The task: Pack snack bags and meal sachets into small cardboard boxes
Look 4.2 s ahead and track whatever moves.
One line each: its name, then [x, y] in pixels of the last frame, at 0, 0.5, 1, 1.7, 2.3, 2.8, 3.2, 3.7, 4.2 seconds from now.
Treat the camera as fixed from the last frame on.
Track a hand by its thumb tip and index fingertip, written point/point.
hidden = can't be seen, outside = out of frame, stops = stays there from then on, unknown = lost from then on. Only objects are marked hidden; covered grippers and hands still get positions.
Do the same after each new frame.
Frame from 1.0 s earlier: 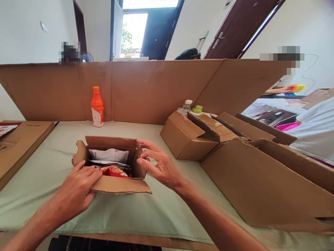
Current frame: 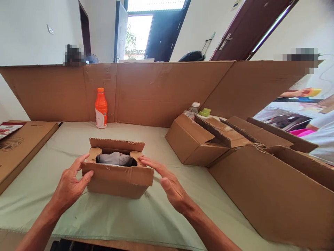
small cardboard box with notched flaps: [117, 171] [117, 169] [115, 173] [133, 178] [237, 192] [234, 184] stops
left hand: [91, 170]/[89, 155] [91, 168]/[91, 150] [90, 174]/[95, 160] [106, 179]/[114, 164] [203, 161]/[210, 151] [184, 208]/[196, 194] outside/[179, 248] [113, 191]/[113, 179] [108, 228]/[110, 207]
right hand: [159, 179]/[141, 161] [134, 164]/[139, 136] [135, 196]/[129, 159] [157, 205]/[152, 174] [259, 216]/[284, 201] [269, 224]/[310, 212] [181, 209]/[176, 196] [149, 202]/[146, 185] [154, 217]/[150, 198]

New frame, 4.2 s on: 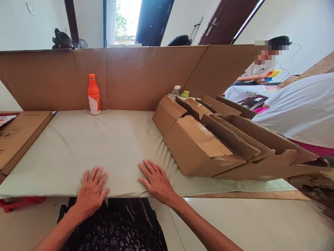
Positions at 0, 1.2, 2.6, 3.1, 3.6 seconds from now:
small cardboard box with notched flaps: [198, 146] [198, 146] [198, 146] [195, 139] [196, 144]
red snack bag with white meal sachets: [109, 131] [109, 131] [109, 131] [109, 131] [203, 123]
left hand: [106, 187]/[107, 174] [107, 187]/[108, 175] [152, 187]/[163, 179] [186, 170]/[180, 150] [184, 177]/[184, 154]
right hand: [141, 177]/[139, 165] [144, 180]/[141, 169] [244, 150]/[254, 134] [223, 146]/[207, 139] [204, 146]/[196, 133]

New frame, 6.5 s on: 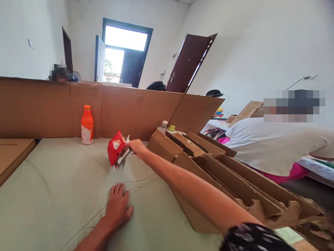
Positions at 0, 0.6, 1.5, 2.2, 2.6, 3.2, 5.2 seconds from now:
red snack bag with white meal sachets: [118, 150] [102, 138] stops
beige and orange snack bag with white sachets: hidden hidden hidden hidden [165, 136] [156, 138] [118, 135]
small brown cardboard box: [164, 146] [164, 146] [165, 142] [161, 144] [162, 145] hidden [171, 137]
left hand: [131, 208]/[129, 194] [127, 201]/[128, 191] [166, 149]/[173, 139] [174, 148]/[170, 145] [175, 147]/[172, 145] [126, 164]/[126, 157] [109, 162]/[108, 161]
right hand: [117, 135]/[118, 137] [196, 145]/[193, 147] [190, 145]/[178, 146] unknown

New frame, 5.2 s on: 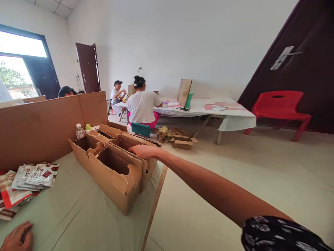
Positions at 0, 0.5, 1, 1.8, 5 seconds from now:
large red snack bag: hidden hidden [122, 143] hidden outside
right hand: [131, 158]/[130, 156] [124, 160]/[124, 157] [125, 151]/[126, 149] unknown

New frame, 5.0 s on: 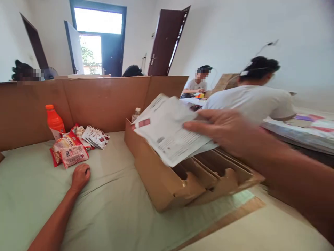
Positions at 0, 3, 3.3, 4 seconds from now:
stack of white meal sachets: [172, 129] [94, 151] stops
small red and cream snack bag: hidden [232, 117] [164, 125] [81, 133]
right hand: [181, 125]/[188, 129] [244, 128]/[239, 126] unknown

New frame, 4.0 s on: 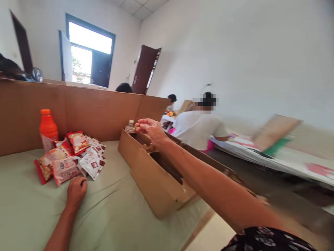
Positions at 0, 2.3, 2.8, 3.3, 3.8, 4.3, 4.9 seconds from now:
cream snack bag with red patterned edges: hidden [169, 127] [174, 120] [107, 137] [71, 140] stops
right hand: [140, 125]/[137, 123] [171, 130]/[174, 128] [183, 115]/[182, 116] [105, 122]/[110, 125] [88, 147]/[88, 148] [196, 136]/[191, 137] [196, 219]/[188, 213]

